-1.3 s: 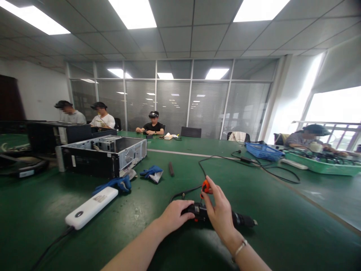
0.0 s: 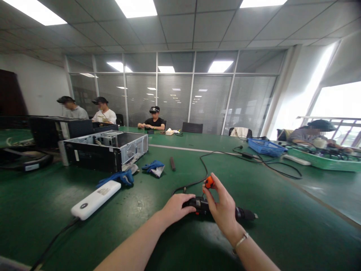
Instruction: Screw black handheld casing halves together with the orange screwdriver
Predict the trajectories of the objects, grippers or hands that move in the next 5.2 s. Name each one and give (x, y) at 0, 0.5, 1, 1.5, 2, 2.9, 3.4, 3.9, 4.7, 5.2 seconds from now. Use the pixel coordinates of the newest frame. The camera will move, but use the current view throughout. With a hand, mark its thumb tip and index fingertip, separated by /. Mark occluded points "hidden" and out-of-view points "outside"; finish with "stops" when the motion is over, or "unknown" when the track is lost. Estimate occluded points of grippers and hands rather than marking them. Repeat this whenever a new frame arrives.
orange-handled screwdriver: (209, 184) (193, 187) (189, 184) (189, 186) (191, 187) (189, 187) (188, 188) stops
black casing half: (203, 203) (215, 206) stops
left hand: (196, 212)/(197, 198) (197, 209)/(196, 205) (194, 207)/(196, 203) (194, 207)/(196, 204) stops
right hand: (207, 189)/(212, 175) (193, 194)/(195, 178) (191, 189)/(190, 172) (190, 193)/(189, 177) (191, 193)/(190, 179) (191, 194)/(189, 178) stops

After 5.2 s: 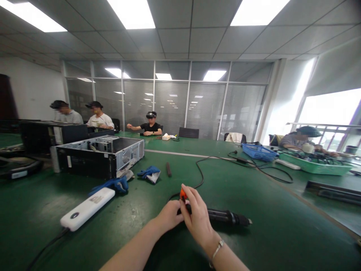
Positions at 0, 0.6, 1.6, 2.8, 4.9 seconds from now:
orange-handled screwdriver: (183, 196) (184, 197) (196, 194) (195, 261) (195, 261)
right hand: (185, 201)/(183, 185) (184, 201)/(182, 186) (194, 204)/(203, 186) (226, 223)/(220, 210) unknown

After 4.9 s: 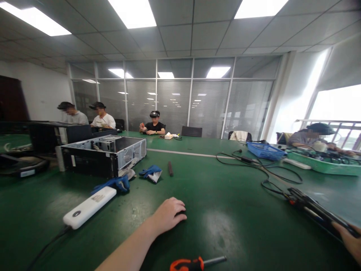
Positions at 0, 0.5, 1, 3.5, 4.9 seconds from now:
black corded electric driver body: hidden (325, 222) (325, 222) (269, 202) (209, 214)
black casing half: hidden hidden (270, 205) (202, 236) (203, 236)
left hand: (188, 219)/(189, 213) (187, 220)/(188, 214) (187, 219)/(189, 214) (188, 247)/(187, 225) (191, 245)/(184, 230)

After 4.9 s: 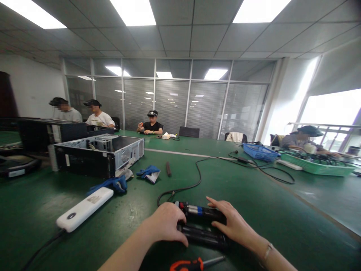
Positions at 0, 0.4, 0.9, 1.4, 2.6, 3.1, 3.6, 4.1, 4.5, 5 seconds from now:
black casing half: (202, 236) (202, 232) (200, 208) (199, 206) (197, 205) (197, 206) (197, 205) (197, 205) (198, 207) (199, 212)
left hand: (190, 246)/(183, 230) (187, 245)/(188, 224) (185, 217)/(188, 196) (179, 209)/(184, 197) (177, 203)/(183, 197) (178, 206)/(183, 198) (178, 206)/(182, 197) (177, 205)/(182, 197) (179, 206)/(183, 201) (181, 220)/(185, 206)
right hand: (217, 222)/(208, 198) (215, 250)/(206, 224) (213, 221)/(205, 206) (210, 218)/(204, 205) (208, 215)/(203, 203) (208, 216)/(203, 204) (208, 215)/(203, 204) (208, 215)/(202, 204) (208, 217)/(203, 206) (213, 224)/(209, 212)

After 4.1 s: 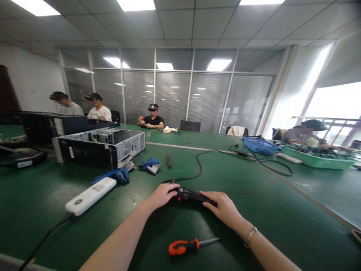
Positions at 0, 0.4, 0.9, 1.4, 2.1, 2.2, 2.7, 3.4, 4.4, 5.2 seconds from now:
orange-handled screwdriver: (191, 245) (191, 245) (191, 245) (191, 245) (183, 226) (192, 200) (206, 190) (195, 195) (197, 195) (200, 196)
black corded electric driver body: (201, 199) (202, 201) (203, 204) (203, 205) stops
black casing half: (195, 194) (196, 196) (197, 200) (198, 202) (198, 201) (199, 200) (197, 200) (200, 200) (202, 203) (203, 203)
left hand: (177, 193)/(182, 187) (178, 194)/(182, 190) (180, 207)/(183, 195) (180, 208)/(184, 196) (180, 207)/(184, 196) (181, 206)/(185, 195) (185, 205)/(190, 193) stops
right hand: (205, 203)/(200, 193) (206, 205)/(201, 195) (210, 211)/(207, 200) (211, 213)/(208, 204) (178, 236)/(176, 227) (188, 203)/(186, 192) (206, 194)/(206, 180) (199, 202)/(198, 186) (197, 204)/(198, 188) (199, 202)/(201, 187)

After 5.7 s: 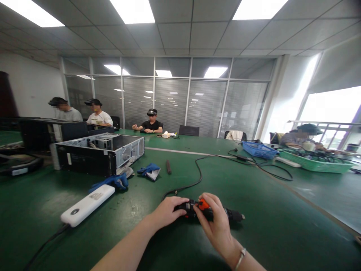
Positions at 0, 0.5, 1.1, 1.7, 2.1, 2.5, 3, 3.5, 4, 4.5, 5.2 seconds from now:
orange-handled screwdriver: (202, 204) (201, 202) (201, 199) (201, 200) (204, 201) (203, 199) (203, 196) (210, 190) (202, 188) (198, 184) (199, 185)
black casing half: (205, 212) (205, 210) (206, 210) (206, 209) (205, 210) (206, 210) (199, 209) (203, 214) (199, 212) (197, 210) (195, 210)
left hand: (187, 215)/(191, 201) (187, 214)/(191, 201) (186, 215)/(191, 201) (187, 214)/(191, 201) (188, 224)/(191, 200) (187, 223)/(190, 200) (188, 222)/(190, 202) (191, 229)/(195, 207) (191, 227)/(194, 205) (190, 223)/(193, 205) (190, 223)/(194, 205)
right hand: (200, 210)/(203, 196) (202, 207)/(203, 192) (204, 206)/(205, 190) (201, 209)/(206, 190) (202, 208)/(205, 189) (202, 207)/(203, 189) (204, 205)/(206, 186) (210, 195)/(219, 177) (204, 194)/(207, 176) (197, 188)/(198, 171) (198, 190)/(199, 174)

